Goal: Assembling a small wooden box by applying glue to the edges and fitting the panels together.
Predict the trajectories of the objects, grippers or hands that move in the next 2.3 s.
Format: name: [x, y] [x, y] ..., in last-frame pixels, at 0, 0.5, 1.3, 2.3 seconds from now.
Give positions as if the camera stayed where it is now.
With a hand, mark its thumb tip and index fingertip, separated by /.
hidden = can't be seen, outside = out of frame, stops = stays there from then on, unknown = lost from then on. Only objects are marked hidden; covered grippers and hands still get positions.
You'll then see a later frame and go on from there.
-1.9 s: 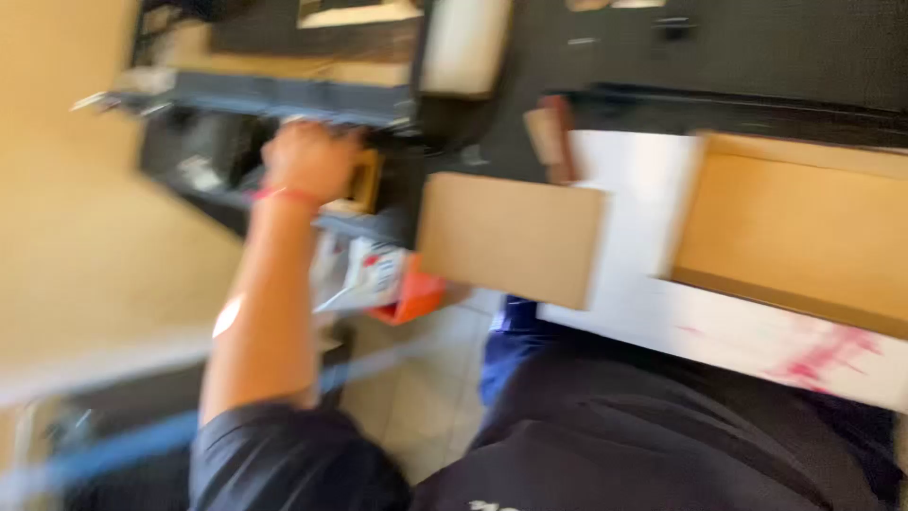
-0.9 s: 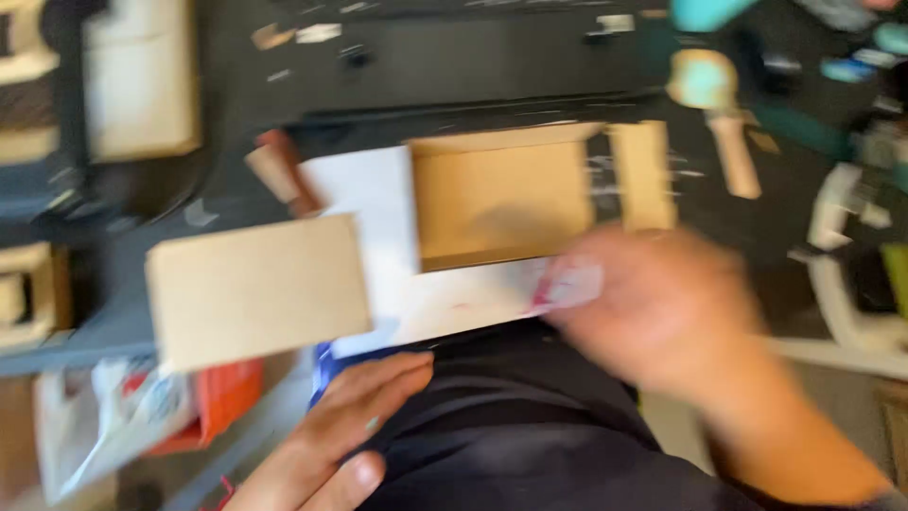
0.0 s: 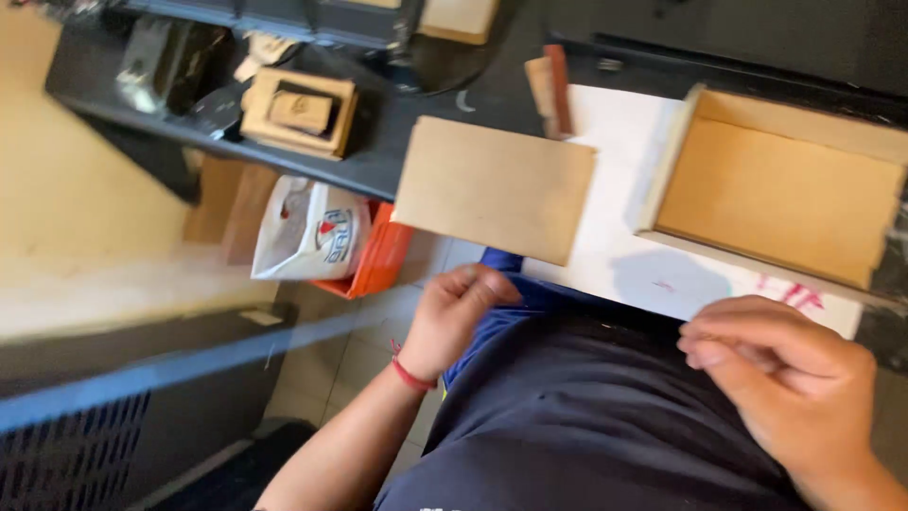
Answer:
large flat wooden lid panel: [494, 189] [494, 182] [518, 261] [520, 289]
tiny wooden ring: hidden [710, 299] [765, 302] [760, 323]
left hand: [499, 283]/[514, 294] [434, 203]/[450, 232] [424, 298]/[431, 297] [437, 333]/[436, 314]
right hand: [699, 347]/[696, 329] [704, 319]/[702, 290] [758, 315]/[757, 284] [754, 334]/[759, 311]

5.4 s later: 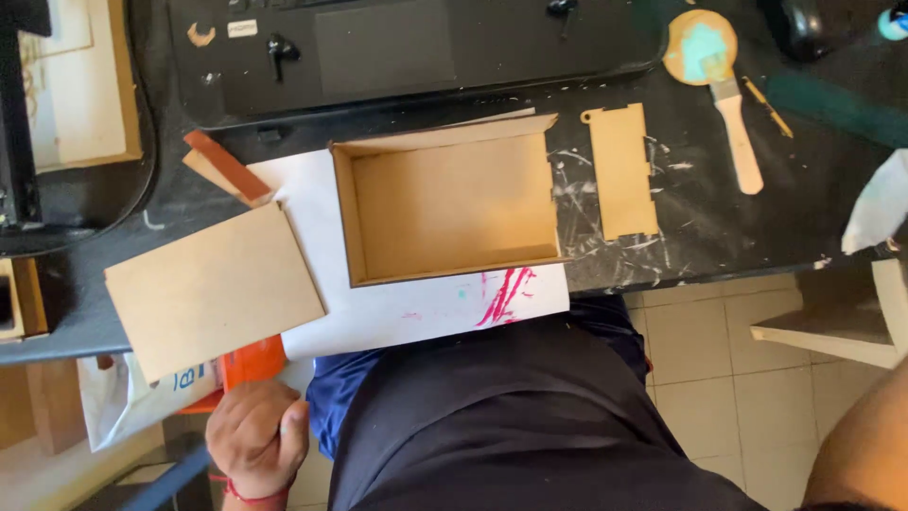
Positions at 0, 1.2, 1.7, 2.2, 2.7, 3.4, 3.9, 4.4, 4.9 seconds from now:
small notched wooden side panel: [621, 172] [633, 183] [704, 177] [696, 232] [739, 212] [596, 171] [580, 170] stops
black Unipox glue tube: hidden outside outside outside [841, 329] [652, 225] [626, 219] [633, 217] [627, 208]
left hand: [294, 401]/[294, 414] [626, 160]/[629, 171] [653, 189]/[718, 150] [706, 210]/[707, 235] [701, 218]/[686, 226] [503, 303]/[504, 263] [495, 285]/[486, 216] [482, 261]/[483, 212] [491, 274]/[488, 207]

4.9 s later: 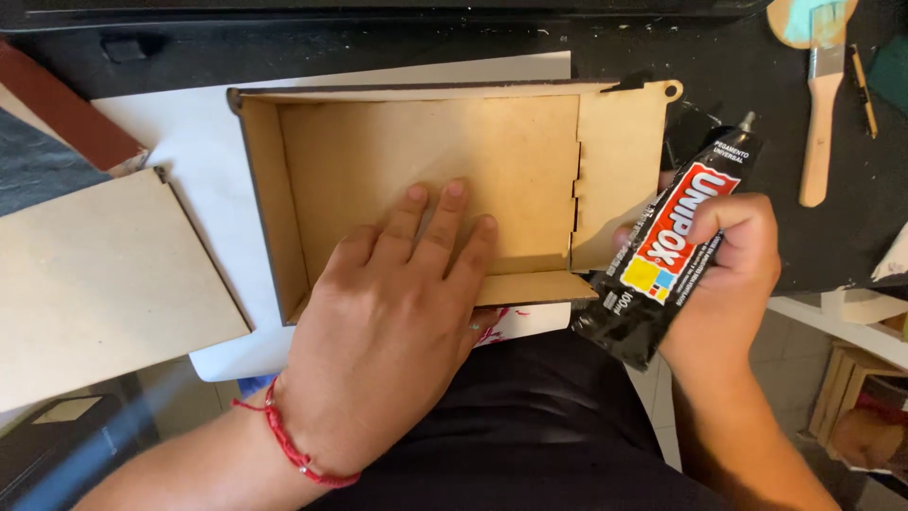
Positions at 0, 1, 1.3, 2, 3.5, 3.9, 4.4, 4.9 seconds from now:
black Unipox glue tube: [670, 241] [665, 251] [665, 249] [660, 243] [669, 234] [654, 229] [689, 233] [887, 235]
left hand: [479, 312]/[485, 224] [456, 273]/[484, 220] [460, 272]/[486, 216] [481, 297]/[484, 221] [566, 220]/[580, 125] [537, 213]/[583, 126] [532, 217]/[553, 135] [611, 358]/[592, 225]
right hand: [619, 235]/[694, 238] [617, 245]/[686, 246] [613, 247]/[684, 242] [615, 241]/[671, 235] [639, 237]/[677, 217] [634, 222]/[647, 231] [661, 207]/[704, 219] outside/[888, 323]

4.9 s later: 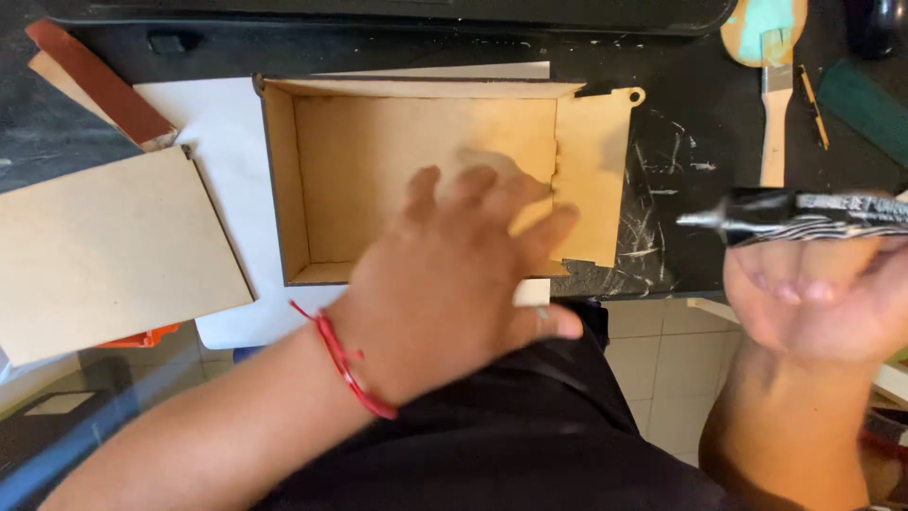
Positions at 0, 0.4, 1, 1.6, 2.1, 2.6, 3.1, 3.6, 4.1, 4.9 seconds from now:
black Unipox glue tube: [812, 217] [760, 103] [705, 175] [694, 170] [682, 156] [685, 163] [671, 197] [662, 219] [657, 227] [699, 263]
left hand: [577, 325]/[563, 208] [525, 247]/[547, 211] [517, 246]/[524, 220] [512, 254]/[522, 219] [532, 310]/[520, 224] [526, 307]/[517, 225] [528, 311]/[518, 229] [506, 243]/[511, 245] [506, 231]/[511, 234] [514, 232]/[504, 251]
right hand: outside/[821, 298] [847, 124]/[830, 88] [622, 178]/[631, 154] [605, 171]/[623, 153] [602, 167]/[620, 148] [606, 169]/[625, 151] [591, 206]/[604, 190] [589, 224]/[590, 217] [593, 227]/[584, 216] [685, 253]/[655, 283]

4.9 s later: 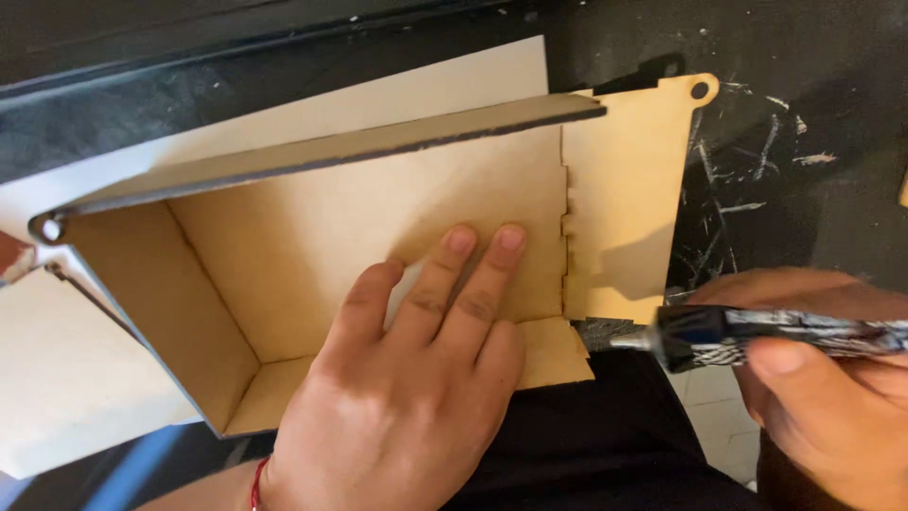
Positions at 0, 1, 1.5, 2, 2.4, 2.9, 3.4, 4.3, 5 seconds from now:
black Unipox glue tube: [787, 336] [721, 323] [730, 334] [725, 333] [721, 340] [721, 318] [718, 324] [738, 249] [767, 253]
left hand: [495, 331]/[488, 341] [496, 327]/[482, 350] [491, 326]/[479, 350] [481, 331]/[484, 338] [481, 330]/[488, 321] [487, 333]/[491, 326] [485, 331]/[495, 313] [496, 339]/[506, 305] [498, 334]/[505, 305]
right hand: [767, 335]/[713, 342] [679, 327]/[656, 302] [698, 325]/[666, 319] [665, 322]/[647, 294] [621, 309]/[623, 290] [622, 311]/[621, 285] [625, 311]/[624, 290] [645, 234]/[643, 207] [638, 211]/[653, 208]

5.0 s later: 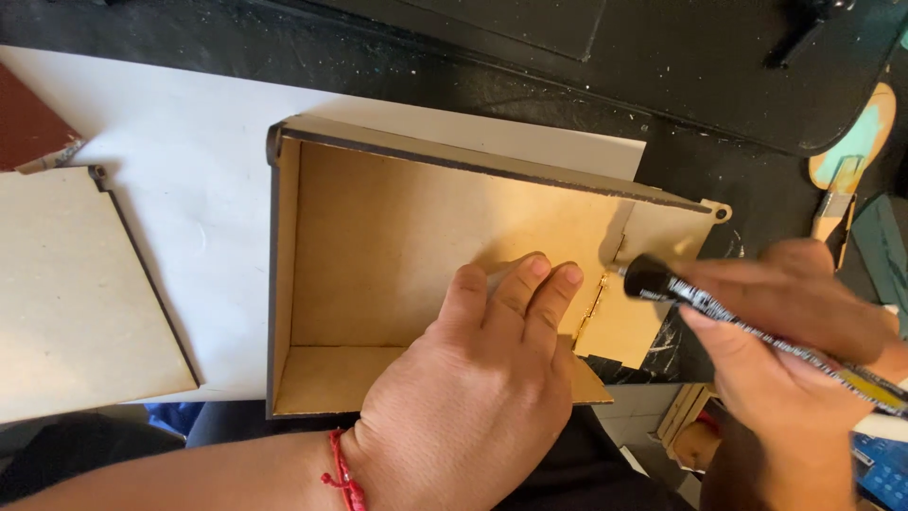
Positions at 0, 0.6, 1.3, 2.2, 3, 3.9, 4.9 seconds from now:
black Unipox glue tube: [766, 338] [777, 319] [731, 358] [743, 352] [744, 373] [721, 414] outside
left hand: [552, 363]/[542, 341] [551, 357]/[542, 345] [555, 362]/[546, 334] [553, 361]/[545, 332] [552, 360]/[549, 321] [555, 355]/[550, 341] [557, 434]/[536, 373]
right hand: [682, 293]/[689, 293] [693, 282]/[701, 277] [703, 275]/[692, 263] [706, 283]/[696, 263] [706, 318]/[686, 292] [685, 386]/[642, 359] outside/[848, 438]

